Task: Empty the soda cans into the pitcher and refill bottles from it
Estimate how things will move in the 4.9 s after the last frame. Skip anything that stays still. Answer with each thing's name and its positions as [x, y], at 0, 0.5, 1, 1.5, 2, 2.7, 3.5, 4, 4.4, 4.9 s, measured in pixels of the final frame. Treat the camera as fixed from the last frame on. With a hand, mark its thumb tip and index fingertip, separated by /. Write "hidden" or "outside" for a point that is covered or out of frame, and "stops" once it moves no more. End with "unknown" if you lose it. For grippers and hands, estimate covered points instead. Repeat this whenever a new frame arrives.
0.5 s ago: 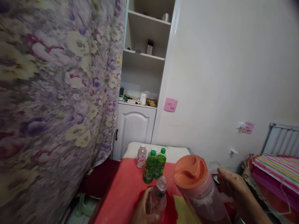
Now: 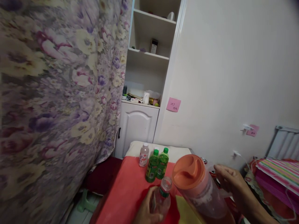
clear pitcher with orange lid: [201, 191] [200, 189] [201, 188] [201, 187] [201, 187] [201, 186] [203, 186] stops
right hand: [214, 164]/[222, 183] [210, 160]/[221, 177] [209, 159]/[222, 175] [207, 158]/[220, 173] [206, 157]/[220, 172] [204, 157]/[219, 170] [206, 154]/[220, 168] [206, 154]/[221, 168] stops

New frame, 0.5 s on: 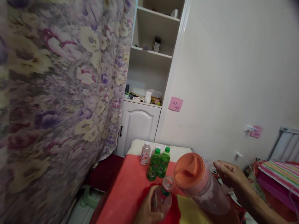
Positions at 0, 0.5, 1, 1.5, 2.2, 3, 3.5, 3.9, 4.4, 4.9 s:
clear pitcher with orange lid: [202, 189] [204, 188] [204, 187] [204, 186] [204, 186] [206, 185] stops
right hand: [214, 161]/[225, 178] [213, 159]/[225, 176] [211, 158]/[223, 174] [209, 157]/[223, 173] [208, 156]/[222, 170] [209, 154]/[224, 169] stops

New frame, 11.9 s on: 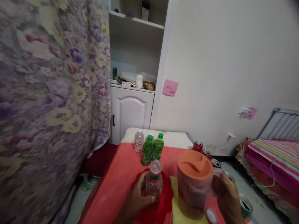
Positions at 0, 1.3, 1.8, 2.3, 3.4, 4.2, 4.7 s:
clear bottle with green neck band: [154, 185] [155, 183] [154, 185] [153, 187] [153, 191] stops
white bottle cap: [211, 216] [212, 212] outside hidden [166, 168] [159, 176] [159, 173]
left hand: [157, 199]/[154, 175] [158, 195]/[153, 174] [159, 197]/[153, 176] [156, 203]/[153, 176] [154, 210]/[155, 180] [153, 211]/[156, 182] [153, 210]/[156, 182]
right hand: [220, 174]/[221, 185] [213, 218]/[213, 207] [213, 219]/[212, 219] unknown

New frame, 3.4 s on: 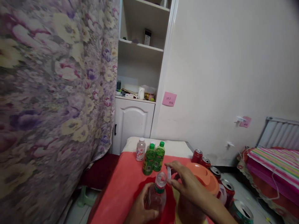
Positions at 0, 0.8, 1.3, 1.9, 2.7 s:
white bottle cap: [169, 173] [163, 179] [162, 177] stops
right hand: [171, 180]/[165, 166] [167, 178]/[157, 186] [165, 184]/[159, 181] [166, 184]/[161, 180] [164, 185]/[156, 178]

